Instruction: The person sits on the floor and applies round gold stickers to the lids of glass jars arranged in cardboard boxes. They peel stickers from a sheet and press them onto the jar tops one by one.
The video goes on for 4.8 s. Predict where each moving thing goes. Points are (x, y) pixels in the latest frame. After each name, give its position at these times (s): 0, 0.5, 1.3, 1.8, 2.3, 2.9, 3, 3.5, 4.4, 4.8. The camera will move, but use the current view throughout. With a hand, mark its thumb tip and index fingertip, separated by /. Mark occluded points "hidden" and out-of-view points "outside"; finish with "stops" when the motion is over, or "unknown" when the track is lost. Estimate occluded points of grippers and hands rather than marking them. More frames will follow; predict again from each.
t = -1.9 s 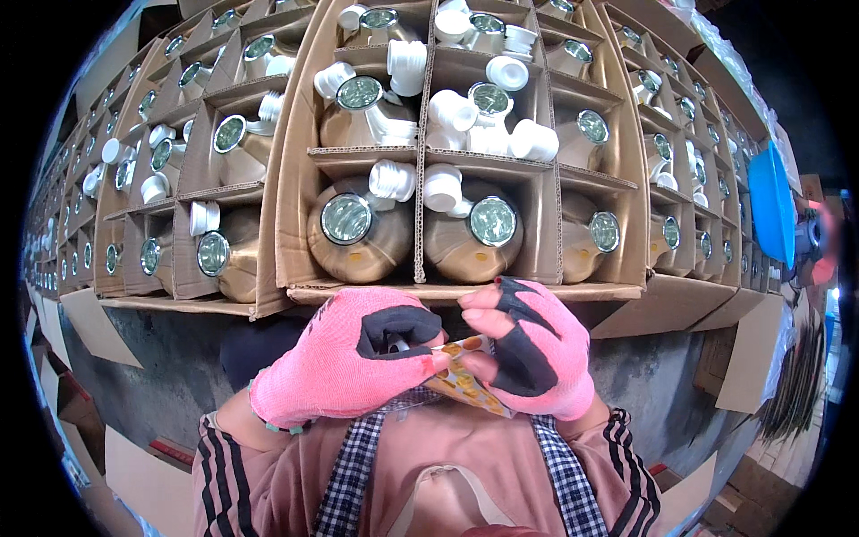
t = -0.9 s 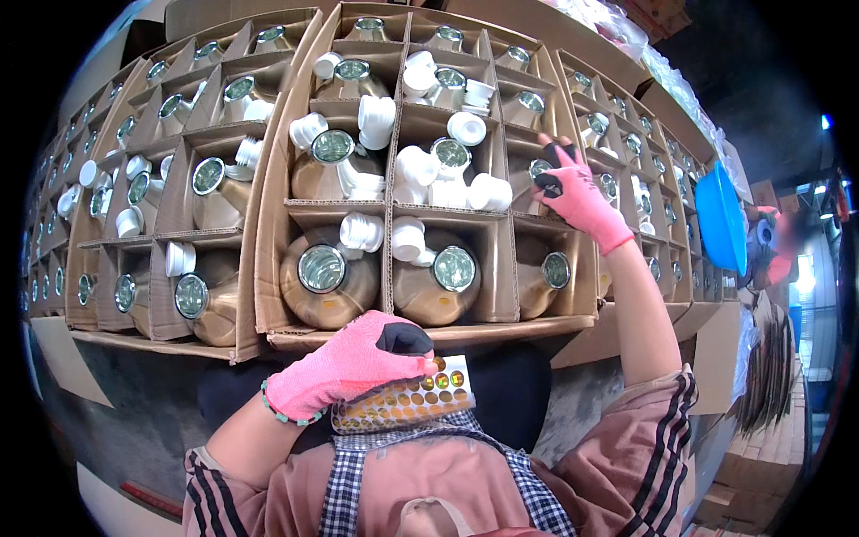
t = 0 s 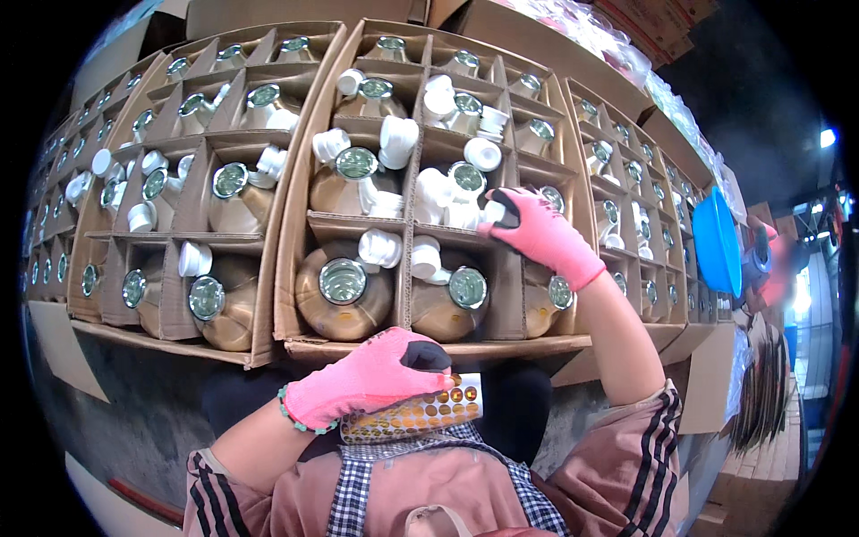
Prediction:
sheet of round gold stickers: (416, 411) (416, 409) (414, 401) (413, 394) (411, 395) (414, 386) (415, 383) (423, 369) (421, 385) (421, 392)
white plastic stopper: (495, 212) (553, 141) hidden hidden hidden hidden hidden hidden hidden hidden
white plastic stopper: (434, 187) (434, 187) (530, 138) (536, 173) stops
white plastic stopper: (462, 216) (462, 216) (462, 216) (458, 200) (521, 189) (522, 221) stops
left hand: (451, 388)/(444, 379) (450, 387)/(444, 379) (446, 379)/(438, 371) (445, 362)/(433, 362) (441, 358)/(427, 357) (440, 348)/(426, 347) (435, 345)/(424, 345) (422, 345)/(420, 329) (437, 345)/(436, 344) (442, 355)/(435, 356)
right hand: (486, 231)/(499, 199) (541, 151)/(559, 138) (510, 160)/(532, 133) (454, 216)/(490, 184) (523, 197)/(546, 179) (541, 201)/(547, 191) (510, 233)/(515, 214) (469, 339)/(458, 315) (472, 211)/(472, 203) (467, 204)/(461, 191)

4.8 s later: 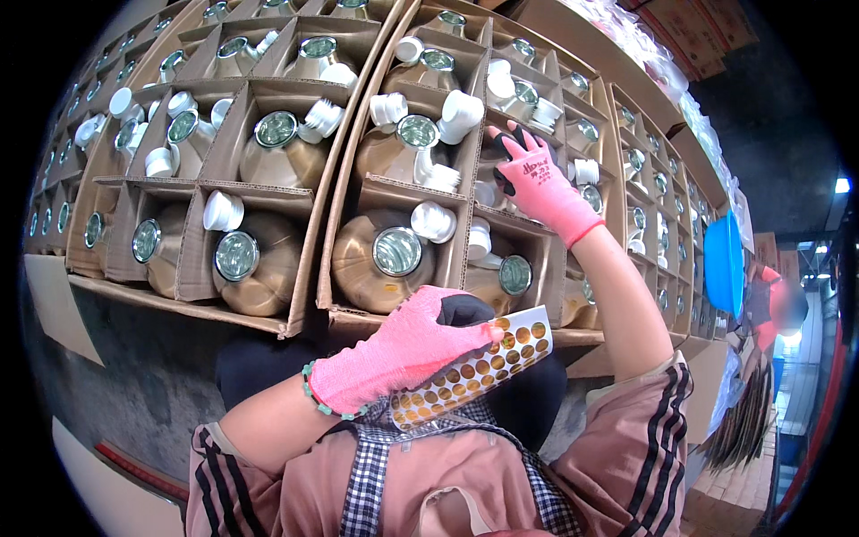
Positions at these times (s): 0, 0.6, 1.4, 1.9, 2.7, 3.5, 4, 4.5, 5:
sheet of round gold stickers: (470, 372) (474, 368) (471, 369) (478, 376) (481, 395) (486, 388) (517, 396) (528, 407) (522, 406)
left hand: (498, 337)/(484, 336) (492, 331)/(480, 326) (488, 311)/(487, 319) (498, 332)/(491, 336) (517, 373)/(503, 359) (510, 365)/(497, 357) (514, 386)/(499, 376) (503, 405)/(498, 396) (503, 405)/(499, 390)
right hand: (511, 189)/(508, 175) (526, 322)/(534, 300) (540, 332)/(527, 316) (518, 223)/(523, 207) (403, 153)/(398, 138) (467, 207)/(464, 199) (436, 183)/(431, 162) (462, 289)/(464, 277) (461, 282)/(466, 272)

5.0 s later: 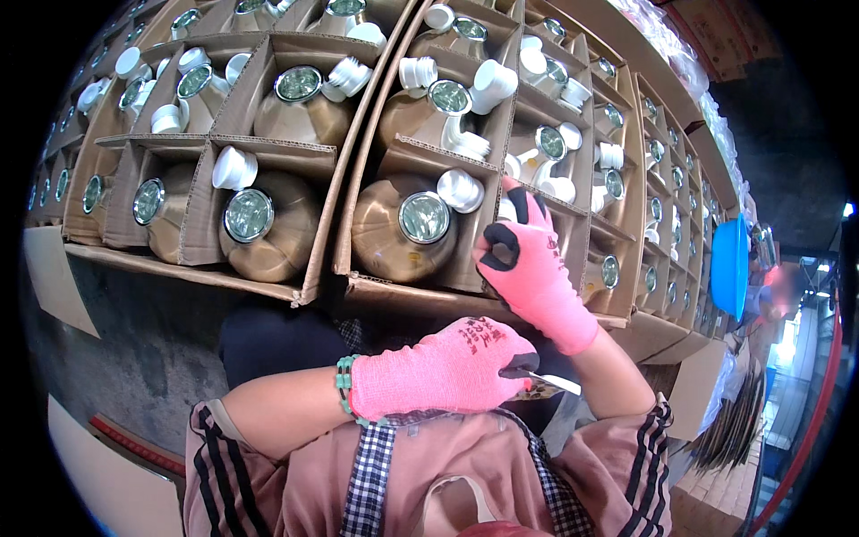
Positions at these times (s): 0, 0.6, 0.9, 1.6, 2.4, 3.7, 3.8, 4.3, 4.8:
sheet of round gold stickers: (542, 387) (546, 390) (552, 368) (524, 350) (492, 357) (544, 351) (546, 338) (545, 325) (524, 343)
round gold sticker: hidden hidden hidden hidden (544, 313) (438, 132) (432, 124) stops
left hand: (524, 384)/(519, 369) (526, 387)/(517, 375) (528, 373)/(529, 354) (519, 335)/(515, 318) (528, 307)/(513, 315) (534, 338)/(515, 327) (531, 330)/(516, 314) (504, 325)/(510, 298) (513, 318)/(490, 315)
right hand: (485, 255)/(491, 245) (496, 233)/(516, 193) (659, 291)/(637, 243) (558, 351)/(562, 322) (564, 328)/(564, 316) (486, 115)/(495, 83) (553, 238)/(562, 182) (588, 332)/(601, 295) (575, 336)/(570, 315)

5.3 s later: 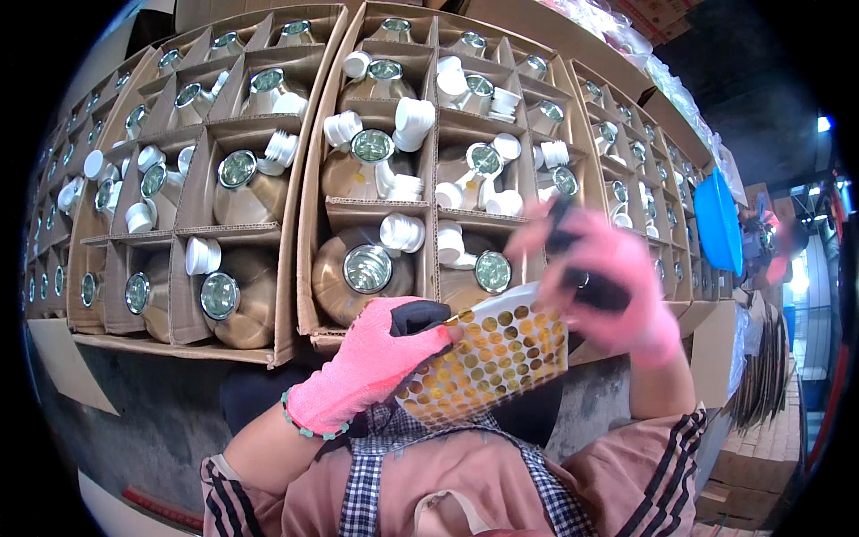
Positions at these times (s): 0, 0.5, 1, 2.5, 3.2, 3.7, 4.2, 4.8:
sheet of round gold stickers: (483, 358) (482, 330) (480, 326) (466, 357) (481, 332) (480, 332) (479, 336) (483, 342)
left hand: (456, 330)/(446, 340) (453, 317)/(443, 316) (452, 314)/(443, 314) (465, 322)/(448, 326) (454, 300)/(450, 302) (458, 304)/(454, 308) (460, 309)/(456, 314) (462, 317)/(458, 320)
right hand: (554, 280)/(553, 261) (542, 120)/(548, 111) (545, 125)/(534, 113) (489, 314)/(487, 292) (534, 99)/(533, 90) (475, 116)/(474, 100) (483, 111)/(474, 101) (484, 106)/(474, 96)

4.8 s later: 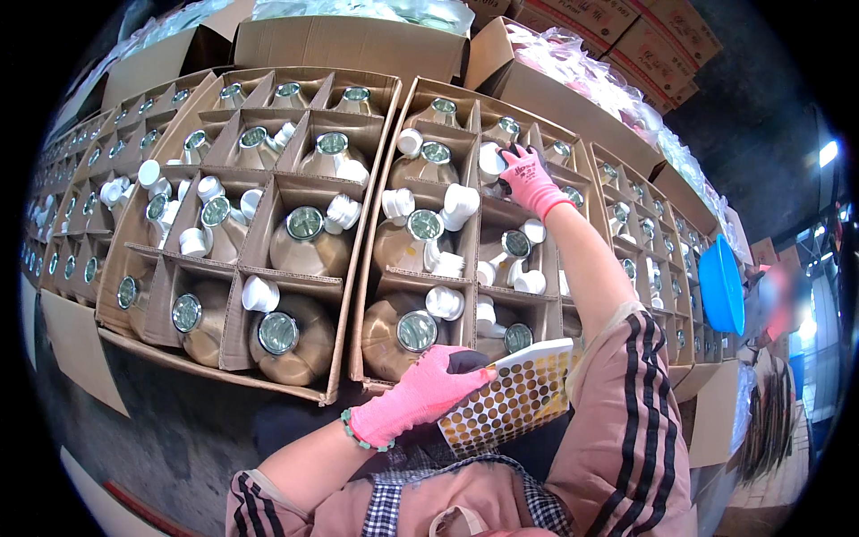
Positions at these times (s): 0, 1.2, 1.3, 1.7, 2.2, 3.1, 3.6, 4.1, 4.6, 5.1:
sheet of round gold stickers: (507, 397) (521, 377) (518, 387) (499, 396) (498, 392) (495, 393) (500, 386) (494, 411) (487, 412) (505, 372)
round gold sticker: hidden hidden hidden hidden hidden hidden (530, 341) (483, 264) (448, 209) (422, 172)
left hand: (492, 376)/(486, 379) (481, 386)/(479, 358) (483, 389)/(481, 364) (478, 388)/(480, 353) (473, 389)/(471, 367) (468, 383)/(467, 368) (469, 362)/(470, 356) (495, 374)/(486, 380) (496, 378)/(483, 381) (471, 360)/(471, 345)
right hand: (514, 190)/(505, 179) (566, 359)/(579, 337) (559, 374)/(569, 342) (541, 377)/(547, 356) (538, 379)/(546, 356) (536, 375)/(525, 356) (537, 335)/(543, 321) (429, 174)/(431, 160) (430, 165)/(417, 147) (522, 325)/(537, 290)

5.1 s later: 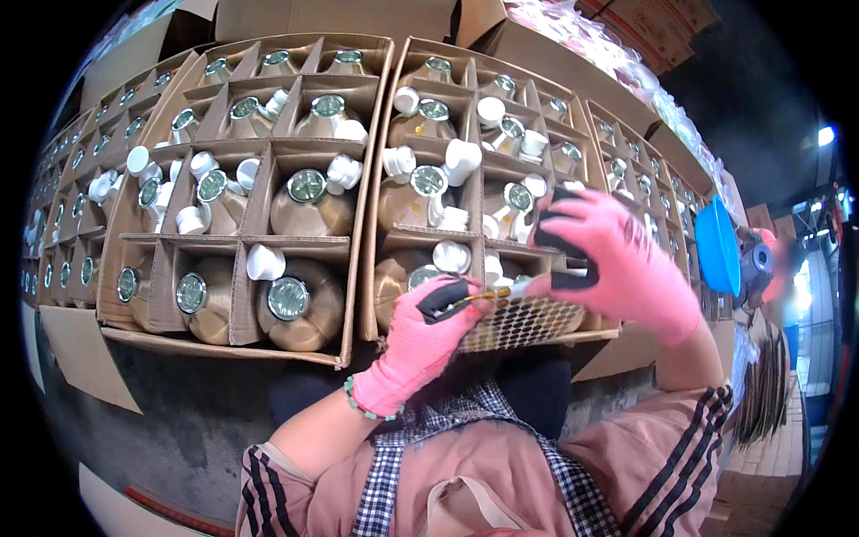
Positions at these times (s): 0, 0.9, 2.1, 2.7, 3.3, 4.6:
sheet of round gold stickers: (517, 320) (497, 327) (508, 316) (445, 296) (441, 278) (445, 266)
left hand: (481, 310)/(480, 295) (474, 328)/(476, 306) (463, 293)/(460, 285) (405, 252)/(399, 246) (394, 251)/(387, 244) (427, 260)/(419, 244)
right hand: (533, 271)/(545, 237) (524, 317)/(525, 287) (586, 237)/(593, 222) (569, 118)/(573, 115) (541, 121)/(538, 108) (474, 247)/(473, 213)

